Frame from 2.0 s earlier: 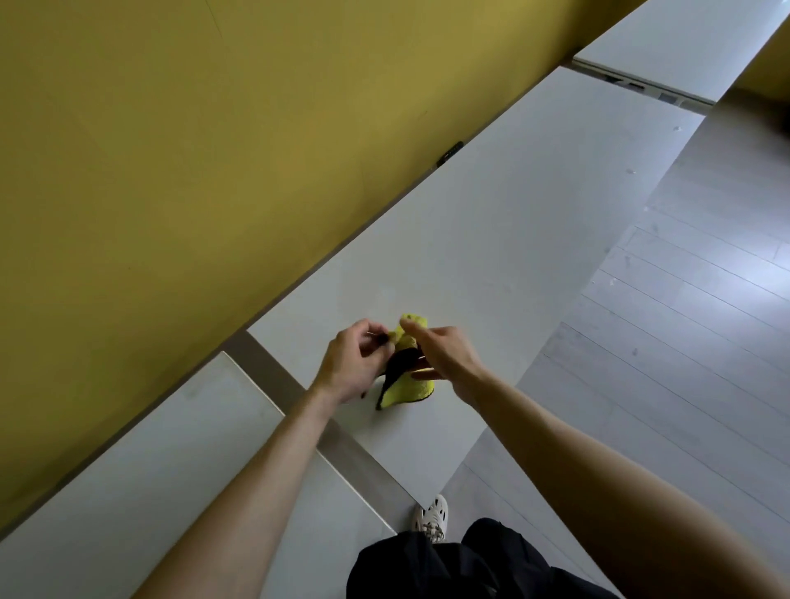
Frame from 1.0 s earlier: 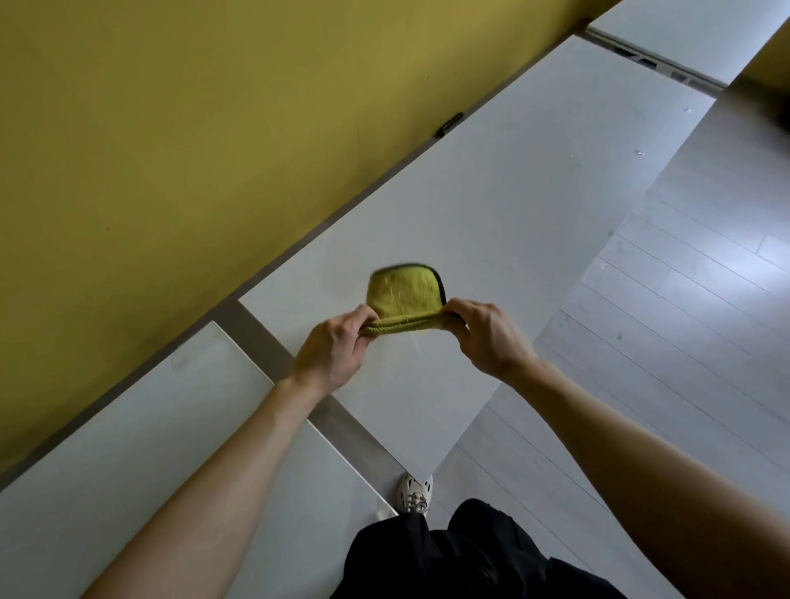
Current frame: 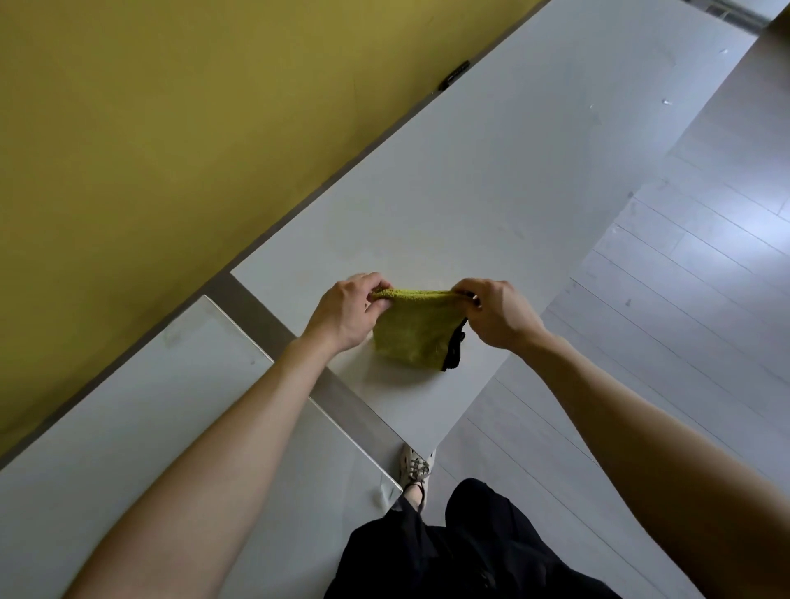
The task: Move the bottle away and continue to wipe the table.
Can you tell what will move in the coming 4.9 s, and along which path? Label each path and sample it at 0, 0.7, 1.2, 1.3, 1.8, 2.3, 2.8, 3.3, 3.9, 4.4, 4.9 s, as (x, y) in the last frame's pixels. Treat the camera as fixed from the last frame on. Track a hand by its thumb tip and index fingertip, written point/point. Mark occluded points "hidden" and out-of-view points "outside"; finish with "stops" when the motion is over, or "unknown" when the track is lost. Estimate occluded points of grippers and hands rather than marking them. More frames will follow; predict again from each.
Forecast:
yellow cloth with black trim: (418, 327) (418, 299) (418, 320) (419, 322) (437, 261) (430, 272) (443, 248) (443, 249) (421, 263) (452, 273) (488, 323)
left hand: (389, 298)/(389, 291) (369, 337)/(382, 339) (385, 321)/(382, 315) (369, 317)/(371, 310) (353, 379)/(317, 293) stops
right hand: (472, 299)/(452, 296) (454, 313)/(446, 316) (426, 307)/(437, 281) (419, 312)/(426, 275) (424, 265)/(432, 227) (420, 276)/(423, 240) (443, 267)/(454, 258) (456, 254)/(454, 251) (399, 272)/(410, 235) (433, 279)/(445, 239) (463, 329)/(477, 288)

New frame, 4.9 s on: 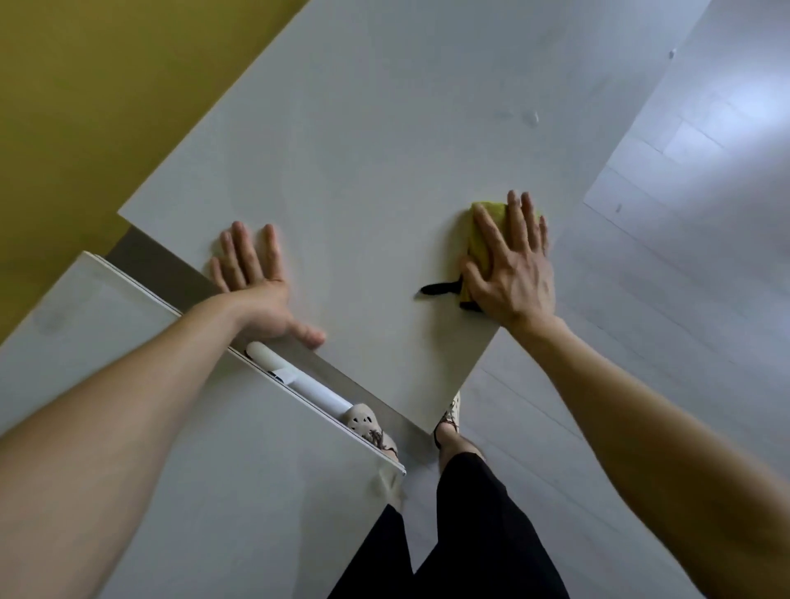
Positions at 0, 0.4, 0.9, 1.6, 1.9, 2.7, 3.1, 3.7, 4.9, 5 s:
yellow cloth with black trim: (496, 251) (457, 265) (396, 347) (371, 357) (425, 371) (261, 289) (302, 324) (267, 134) (272, 107) (223, 202)
left hand: (332, 342)/(260, 231) (333, 342)/(259, 228) (332, 340)/(262, 227) (301, 313)/(264, 225) (303, 314)/(265, 226) (126, 329)/(92, 301) (130, 329)/(93, 301) (129, 330)/(94, 300) (148, 276)/(119, 263) (204, 263)/(136, 220)
right hand: (464, 261)/(480, 203) (432, 271)/(437, 213) (393, 380)/(355, 342) (356, 384)/(333, 333) (409, 403)/(393, 346) (245, 320)/(212, 264) (292, 348)/(264, 300) (230, 134)/(233, 80) (228, 131)/(225, 70) (204, 240)/(168, 186)

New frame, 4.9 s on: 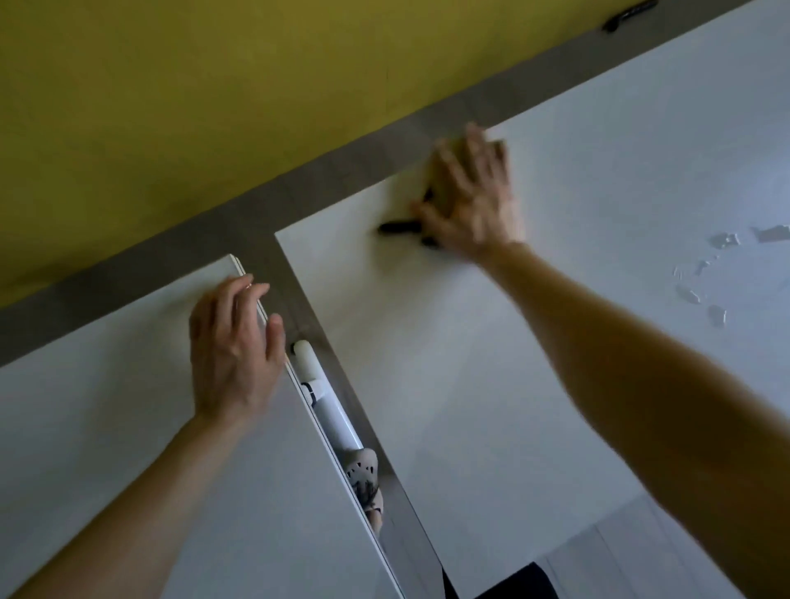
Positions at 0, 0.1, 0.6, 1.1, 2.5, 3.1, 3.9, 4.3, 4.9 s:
yellow cloth with black trim: (459, 195) (371, 262) (427, 256) (496, 248) (497, 437) (567, 457) (625, 322) (595, 318) (602, 158)
left hand: (277, 310)/(257, 282) (330, 319)/(291, 253) (363, 365)/(333, 244) (364, 372)/(334, 248) (463, 451)/(466, 330) (494, 483)/(518, 339) (534, 410)/(520, 260) (533, 406)/(523, 256) (505, 333)/(451, 207)
right hand: (410, 202)/(433, 143) (338, 292)/(331, 228) (397, 277)/(399, 218) (457, 261)/(474, 206) (475, 465)/(467, 406) (536, 483)/(535, 419) (619, 357)/(588, 312) (591, 347)/(559, 300) (575, 167)/(577, 113)

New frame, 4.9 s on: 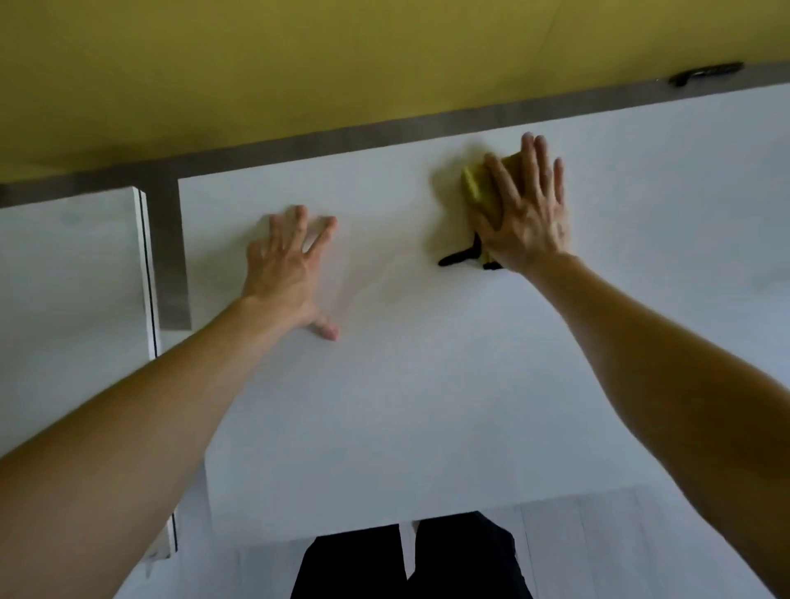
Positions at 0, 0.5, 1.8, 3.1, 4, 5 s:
yellow cloth with black trim: (504, 204) (440, 245) (523, 156) (604, 161) (670, 176) (455, 285)
left hand: (345, 336)/(331, 205) (345, 332)/(332, 205) (345, 332)/(323, 203) (487, 301)/(471, 172) (429, 365)/(406, 236) (420, 364)/(400, 247)
right hand: (471, 204)/(494, 153) (427, 261)/(406, 217) (505, 153)/(511, 114) (583, 166)/(583, 123) (643, 167)/(665, 128) (421, 292)/(423, 245)

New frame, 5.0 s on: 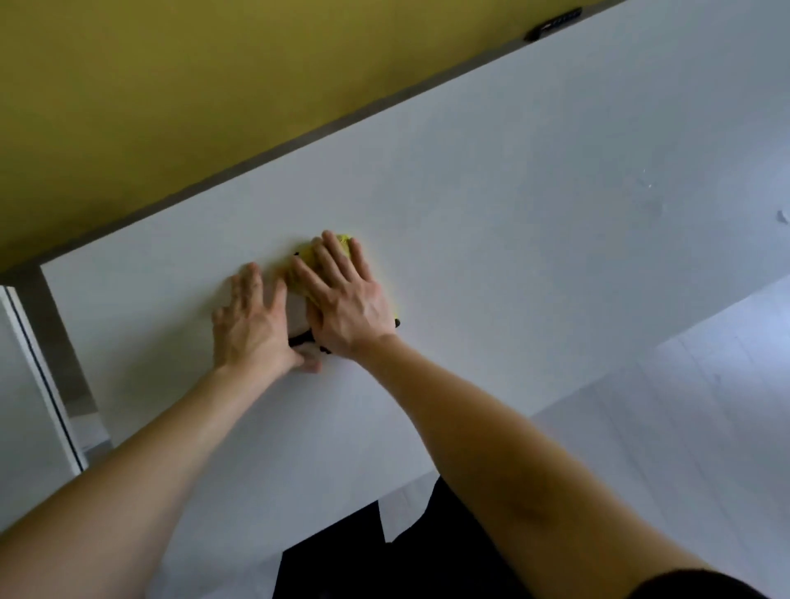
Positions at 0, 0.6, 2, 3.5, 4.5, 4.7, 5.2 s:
yellow cloth with black trim: (336, 284) (418, 302) (393, 424) (651, 286) (546, 252) (631, 128) (591, 139)
left hand: (327, 366)/(275, 265) (415, 421)/(357, 310) (355, 498)/(353, 370) (502, 260)/(444, 210) (496, 323)/(439, 212) (496, 320)/(442, 213) (460, 187)/(436, 175)
right hand: (304, 300)/(295, 257) (395, 317)/(392, 267) (366, 444)/(358, 394) (627, 291)/(650, 238) (547, 275)/(515, 236) (609, 140)/(616, 93) (579, 153)/(566, 107)

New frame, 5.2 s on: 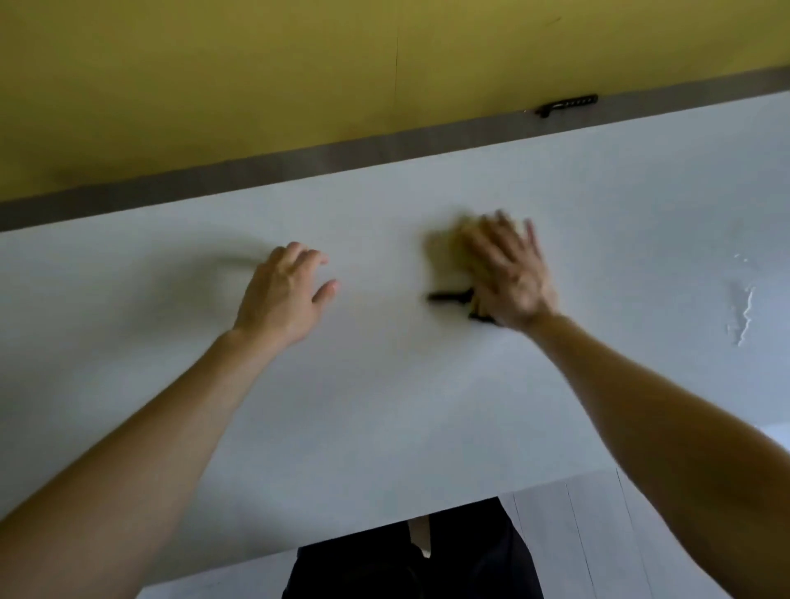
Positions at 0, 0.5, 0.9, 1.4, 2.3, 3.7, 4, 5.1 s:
yellow cloth with black trim: (491, 263) (426, 294) (382, 278) (454, 207) (427, 193) (623, 153) (495, 214) (512, 289)
left hand: (335, 282)/(321, 261) (324, 271)/(316, 236) (315, 269)/(312, 233) (318, 272)/(314, 236) (316, 274)/(307, 241) (450, 271)/(430, 238) (446, 269)/(431, 236) (442, 270)/(432, 236)
right hand: (478, 273)/(473, 225) (419, 311)/(391, 269) (362, 289)/(355, 243) (429, 209)/(458, 170) (413, 202)/(409, 160) (606, 153)/(614, 117) (477, 230)/(468, 191) (488, 296)/(487, 254)

